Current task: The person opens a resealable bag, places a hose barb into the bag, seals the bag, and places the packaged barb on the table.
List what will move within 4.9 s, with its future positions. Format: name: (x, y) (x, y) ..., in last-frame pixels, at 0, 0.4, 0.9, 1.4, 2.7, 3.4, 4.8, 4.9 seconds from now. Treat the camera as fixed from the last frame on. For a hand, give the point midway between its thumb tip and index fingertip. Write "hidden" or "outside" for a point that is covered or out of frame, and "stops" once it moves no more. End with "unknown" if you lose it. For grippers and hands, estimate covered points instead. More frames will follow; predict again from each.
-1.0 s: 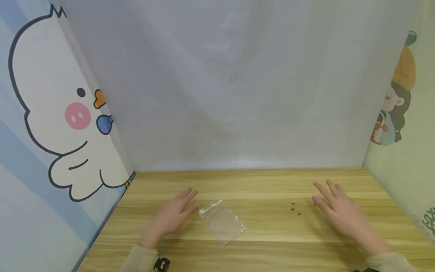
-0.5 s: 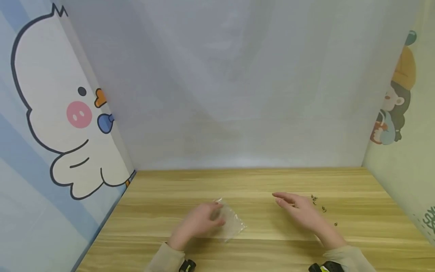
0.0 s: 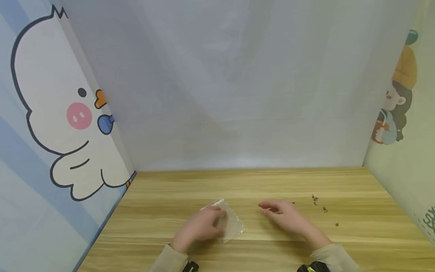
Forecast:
clear resealable plastic bag: (227, 221) (230, 222) (232, 223) (238, 226) (243, 224) (245, 221) (242, 225) (242, 225)
left hand: (222, 218) (224, 219) (224, 221) (237, 228) (229, 225) (244, 220) (246, 215) (245, 214)
right hand: (255, 203) (253, 208) (252, 211) (249, 210) (251, 217) (253, 218) (247, 218) (246, 219)

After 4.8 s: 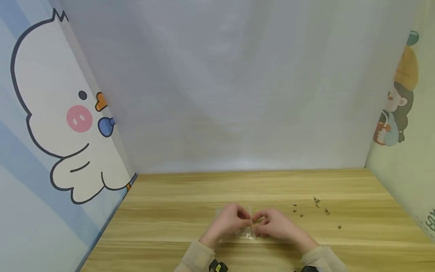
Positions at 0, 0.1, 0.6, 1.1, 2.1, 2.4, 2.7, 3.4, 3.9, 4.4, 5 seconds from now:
right hand: (248, 221) (247, 221) (246, 222) (247, 223) (248, 224) (248, 224) (248, 224) (250, 224) (250, 223) (252, 218) (253, 213)

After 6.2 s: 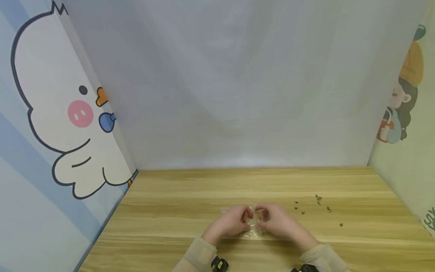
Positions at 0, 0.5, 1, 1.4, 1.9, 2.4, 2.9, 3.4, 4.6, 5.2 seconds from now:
right hand: (251, 213) (251, 215) (251, 215) (250, 218) (249, 217) (249, 215) (248, 216) (248, 216) (271, 206) (299, 198)

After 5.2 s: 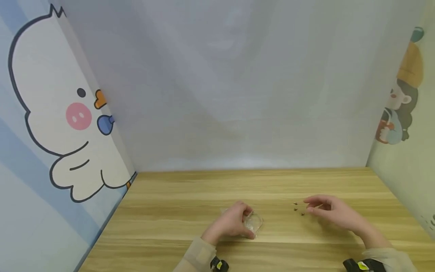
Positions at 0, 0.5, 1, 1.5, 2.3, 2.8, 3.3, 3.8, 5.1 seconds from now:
right hand: (298, 201) (321, 211) (332, 217) (333, 220) (332, 220) (332, 221) (332, 221) (333, 221) (334, 225)

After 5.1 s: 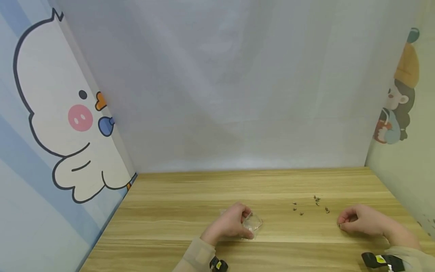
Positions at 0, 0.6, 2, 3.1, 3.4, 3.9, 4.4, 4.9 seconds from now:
small metal hose barb: (340, 225) (309, 224) (256, 222) (254, 223) (254, 223) (254, 227) stops
right hand: (330, 219) (302, 220) (251, 217) (249, 219) (249, 219) (252, 217) (268, 208) (291, 206)

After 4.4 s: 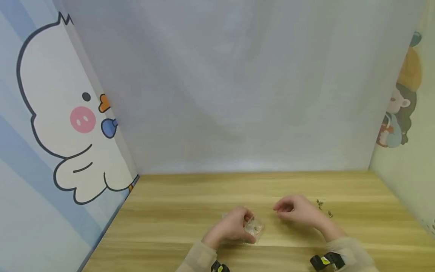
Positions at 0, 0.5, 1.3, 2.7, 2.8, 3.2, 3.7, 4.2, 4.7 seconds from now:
right hand: (270, 208) (293, 206) (295, 214) stops

